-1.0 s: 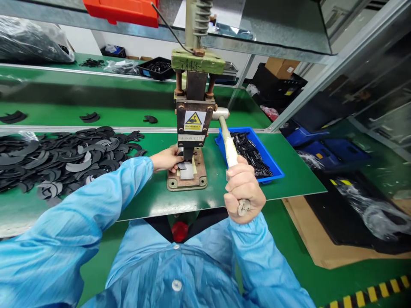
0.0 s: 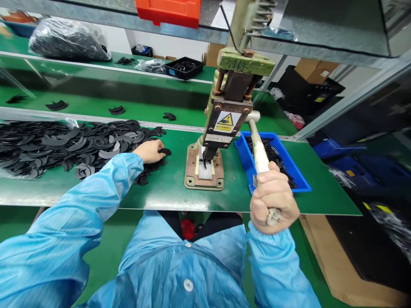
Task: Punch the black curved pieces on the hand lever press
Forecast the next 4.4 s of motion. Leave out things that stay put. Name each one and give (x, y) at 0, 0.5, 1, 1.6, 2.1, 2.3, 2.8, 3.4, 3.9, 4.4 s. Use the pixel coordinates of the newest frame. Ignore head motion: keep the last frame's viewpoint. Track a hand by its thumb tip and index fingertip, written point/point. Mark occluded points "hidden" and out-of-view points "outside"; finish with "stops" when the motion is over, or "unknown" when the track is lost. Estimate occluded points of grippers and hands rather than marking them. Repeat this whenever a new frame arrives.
tape-wrapped press lever: (261, 159) (261, 159) (261, 160) (261, 159) (260, 158) (259, 157) (288, 147) (347, 103) stops
small black clip: hidden hidden hidden hidden hidden hidden (205, 161) (215, 181) (218, 188) (216, 188)
black curved piece: (205, 162) (205, 162) (205, 162) (205, 162) (205, 162) (205, 162) (205, 162) (209, 182) (213, 187) (211, 186)
black curved piece: (165, 151) (164, 142) (196, 158) (197, 156) (197, 158) (196, 158) (197, 160) (193, 179) (196, 185) (195, 185)
left hand: (165, 155)/(163, 149) (168, 147)/(159, 148) (200, 159)/(195, 161) (202, 158)/(195, 160) (202, 159)/(196, 160) (202, 160)/(196, 161) (203, 160)/(198, 162) (203, 177)/(197, 182) (210, 185)/(203, 189) (207, 183)/(200, 188)
right hand: (253, 197)/(259, 204) (254, 198)/(259, 204) (254, 199)/(259, 205) (255, 201)/(259, 205) (256, 203)/(258, 206) (257, 201)/(259, 205) (303, 180)/(332, 151) (198, 185)/(201, 179) (203, 188)/(206, 187) (205, 189)/(204, 187)

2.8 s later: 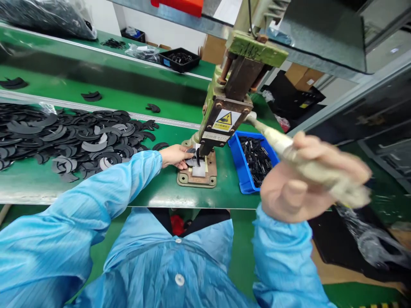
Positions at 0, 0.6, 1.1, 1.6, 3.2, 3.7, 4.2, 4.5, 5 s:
tape-wrapped press lever: (289, 150) (342, 112) stops
small black clip: (199, 158) (208, 179) (211, 185) (209, 185) (184, 115) stops
black curved piece: (198, 158) (203, 179) (206, 184) (204, 183) (185, 114) stops
black curved piece: (191, 157) (186, 177) (189, 184) (188, 184) (184, 117) stops
left hand: (198, 157)/(192, 159) (199, 175)/(192, 180) (206, 183)/(197, 186) (203, 181)/(195, 186) (185, 137)/(186, 132) (194, 127)/(195, 127) unknown
right hand: (301, 182)/(328, 156) (192, 182)/(195, 176) (197, 185)/(200, 184) (199, 186)/(199, 184) (213, 190)/(210, 185) (213, 190)/(210, 188) (221, 191)/(215, 189) (263, 175)/(261, 174) (264, 169)/(266, 170)

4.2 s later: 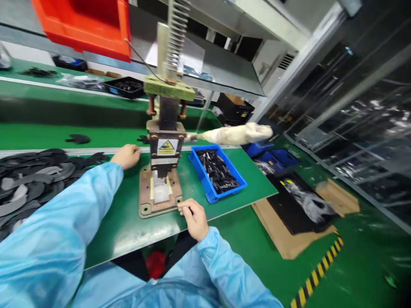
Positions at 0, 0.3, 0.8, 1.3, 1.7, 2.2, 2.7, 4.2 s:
tape-wrapped press lever: (231, 135) (231, 135) (231, 135) (231, 135) (231, 135) (231, 135) (231, 135) (196, 172)
small black clip: hidden hidden (223, 176) (155, 217) (150, 223) (151, 220) (152, 218) hidden
right hand: (186, 208)/(180, 208) (220, 181)/(219, 180) (221, 175)/(223, 175) (163, 214)/(163, 212) (156, 219)/(157, 219) (155, 215)/(157, 217) (155, 215)/(153, 216) (201, 211)/(203, 215)

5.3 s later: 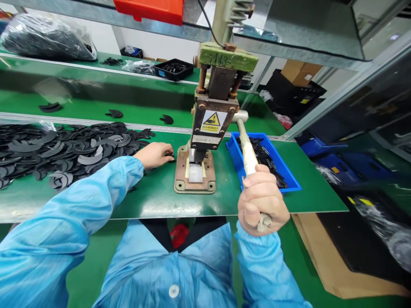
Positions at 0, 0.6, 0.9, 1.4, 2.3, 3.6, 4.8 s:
tape-wrapped press lever: (250, 160) (251, 161) (252, 161) (250, 159) (252, 158) (242, 160) (240, 158)
black curved piece: (170, 157) (187, 158) (189, 161) (190, 162) (194, 162) stops
black curved piece: hidden hidden hidden hidden (153, 137) (182, 158) (185, 160)
left hand: (173, 158)/(171, 155) (192, 158)/(183, 158) (198, 161)/(191, 160) (198, 162)/(194, 161) (154, 142)/(154, 134) (186, 159)/(182, 160) (192, 162)/(188, 163)

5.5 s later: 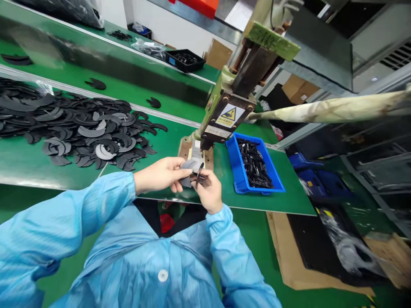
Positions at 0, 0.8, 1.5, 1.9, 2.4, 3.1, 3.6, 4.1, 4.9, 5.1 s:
tape-wrapped press lever: (331, 110) (331, 110) (331, 110) (331, 110) (331, 110) (331, 110) (331, 110) (331, 110) (336, 113) (341, 121)
small black clip: (203, 178) (207, 186) (182, 136) (206, 108) stops
black curved piece: (198, 175) (198, 179) (179, 135) (207, 106) stops
black curved piece: (189, 170) (201, 184) (182, 139) (204, 110) stops
small black clip: hidden hidden hidden hidden hidden (252, 162) (239, 180) (198, 196) (199, 154) (200, 154)
left hand: (198, 173)/(188, 174) (193, 182)/(184, 178) (179, 138)/(171, 138) (188, 130)/(185, 132) (181, 149)/(181, 145) (181, 149)/(181, 146) (190, 161)/(187, 153) (195, 202)/(198, 195) (195, 154)/(193, 154) (198, 156)/(197, 157)
right hand: (194, 180)/(197, 173) (195, 188)/(192, 185) (208, 195)/(206, 188) (221, 200)/(217, 196) (254, 170)/(256, 169) (249, 161)/(252, 160) (246, 179)/(243, 176) (205, 196)/(202, 192) (355, 153)/(351, 121) (389, 128)/(354, 110)

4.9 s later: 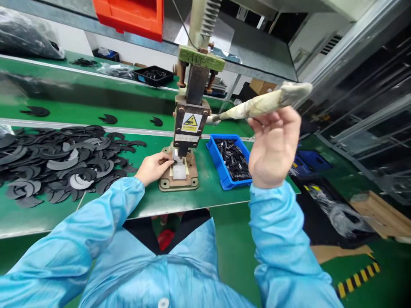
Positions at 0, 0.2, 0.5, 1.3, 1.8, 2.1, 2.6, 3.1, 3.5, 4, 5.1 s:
tape-wrapped press lever: (260, 104) (258, 111) (224, 148) (222, 149) stops
black curved piece: hidden hidden hidden (149, 143) (166, 154) (173, 158) (175, 160) (178, 160) stops
black curved piece: hidden hidden hidden hidden hidden hidden hidden hidden (127, 144) (148, 135) (170, 159)
left hand: (174, 161)/(172, 162) (177, 163)/(178, 164) (177, 164)/(179, 164) (147, 148)/(147, 142) (169, 152)/(164, 155) (180, 159)/(172, 158) (181, 159)/(178, 160) (165, 157)/(163, 159) (122, 143)/(124, 137) (150, 138)/(147, 142) (176, 160)/(169, 161)
right hand: (276, 133)/(272, 109) (275, 112)/(262, 101) (222, 170)/(227, 181) (218, 180)/(221, 186) (219, 179)/(221, 187) (219, 180)/(221, 187) (220, 179)/(221, 186) (218, 178)/(221, 185) (219, 180)/(221, 185) (219, 180)/(221, 185) (221, 177)/(222, 185)

